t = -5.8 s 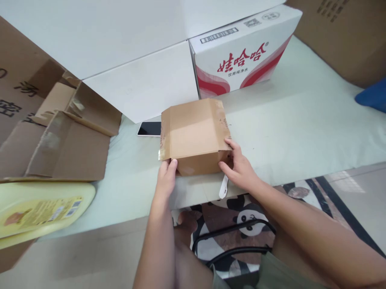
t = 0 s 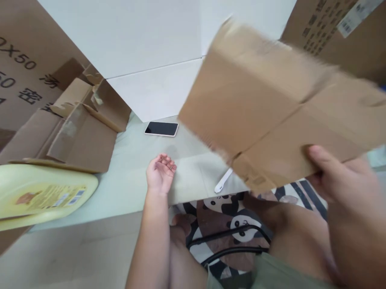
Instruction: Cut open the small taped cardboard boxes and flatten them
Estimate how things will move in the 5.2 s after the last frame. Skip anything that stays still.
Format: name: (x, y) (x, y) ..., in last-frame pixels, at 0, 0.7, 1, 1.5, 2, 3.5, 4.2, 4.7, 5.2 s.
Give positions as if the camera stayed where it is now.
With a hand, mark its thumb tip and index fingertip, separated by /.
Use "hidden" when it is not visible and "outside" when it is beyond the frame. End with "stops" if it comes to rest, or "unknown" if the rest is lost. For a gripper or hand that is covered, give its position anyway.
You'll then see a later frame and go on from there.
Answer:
small brown cardboard box: (271, 108) (281, 60) (281, 60) (281, 60) (281, 60) hidden hidden hidden hidden
small brown cardboard box with tabbed flaps: (72, 138) (72, 138) (72, 138) (72, 138) (129, 149) (120, 180) (128, 174) (173, 162) (189, 167)
left hand: (160, 157)/(163, 157) (156, 154)/(160, 157) (138, 164)/(143, 165) (97, 180)/(99, 182) (57, 208)/(67, 210) (1, 234)/(59, 226) (27, 219)/(71, 217) (121, 194)/(144, 199) (134, 163)/(150, 161)
right hand: (300, 145)/(307, 151) (278, 89)/(285, 84) (223, 121)/(220, 116) (69, 160)/(52, 162) (130, 150)/(123, 153) (165, 138)/(166, 127) (162, 149)/(158, 133) (195, 167)/(195, 165) (210, 162)/(216, 145)

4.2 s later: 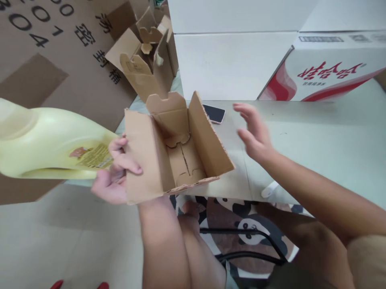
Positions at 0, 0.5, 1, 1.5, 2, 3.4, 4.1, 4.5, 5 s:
small brown cardboard box with tabbed flaps: (175, 149) (232, 149) (243, 159) (243, 163) (232, 138) (231, 137) (237, 135) (241, 135) (238, 135)
white utility knife: (270, 189) (270, 189) (270, 189) (270, 189) (270, 189) (296, 169) (347, 180) (338, 180) (332, 181)
left hand: (102, 173)/(134, 181) (217, 174)/(225, 185) (222, 139)/(221, 142) (229, 141)/(228, 138) unknown
right hand: (237, 131)/(230, 110) (282, 162)/(277, 160) (291, 162)/(314, 143) (328, 176)/(294, 164) (312, 167)/(281, 145) (288, 173)/(284, 170) (293, 160)/(289, 161) (290, 164)/(287, 164) (285, 169)/(280, 167)

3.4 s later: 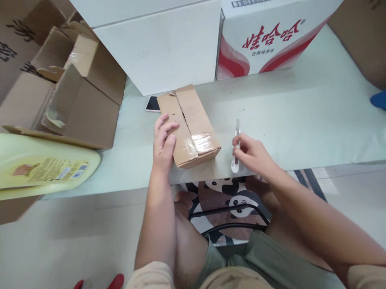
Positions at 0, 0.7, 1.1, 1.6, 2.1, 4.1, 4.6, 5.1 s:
small brown cardboard box with tabbed flaps: (189, 126) (188, 124) (189, 124) (189, 124) (188, 124) (198, 131) (193, 145) (190, 125)
white utility knife: (236, 146) (237, 151) (235, 152) (236, 154) (238, 159) hidden hidden hidden
left hand: (174, 137)/(177, 127) (176, 137)/(181, 127) (176, 137)/(182, 127) (175, 136)/(181, 128) (172, 135)/(180, 127) (162, 138)/(164, 141) unknown
right hand: (236, 150)/(234, 148) (214, 140)/(216, 141) (218, 144)/(217, 144) (214, 150)/(213, 148) (214, 152)/(213, 154) (243, 125)/(238, 132) (239, 128)/(237, 131) (268, 126)/(242, 127)

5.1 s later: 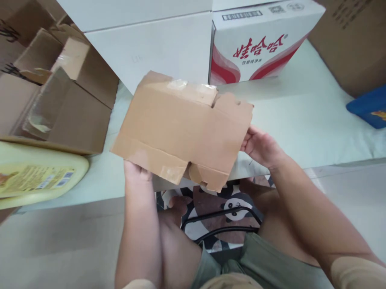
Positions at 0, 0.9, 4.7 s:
small brown cardboard box with tabbed flaps: (184, 130) (326, 23) (311, 33)
small brown taped cardboard box: (81, 66) (81, 66) (171, 145)
right hand: (258, 132)/(234, 132) (312, 71)/(324, 68) (203, 151)/(195, 142)

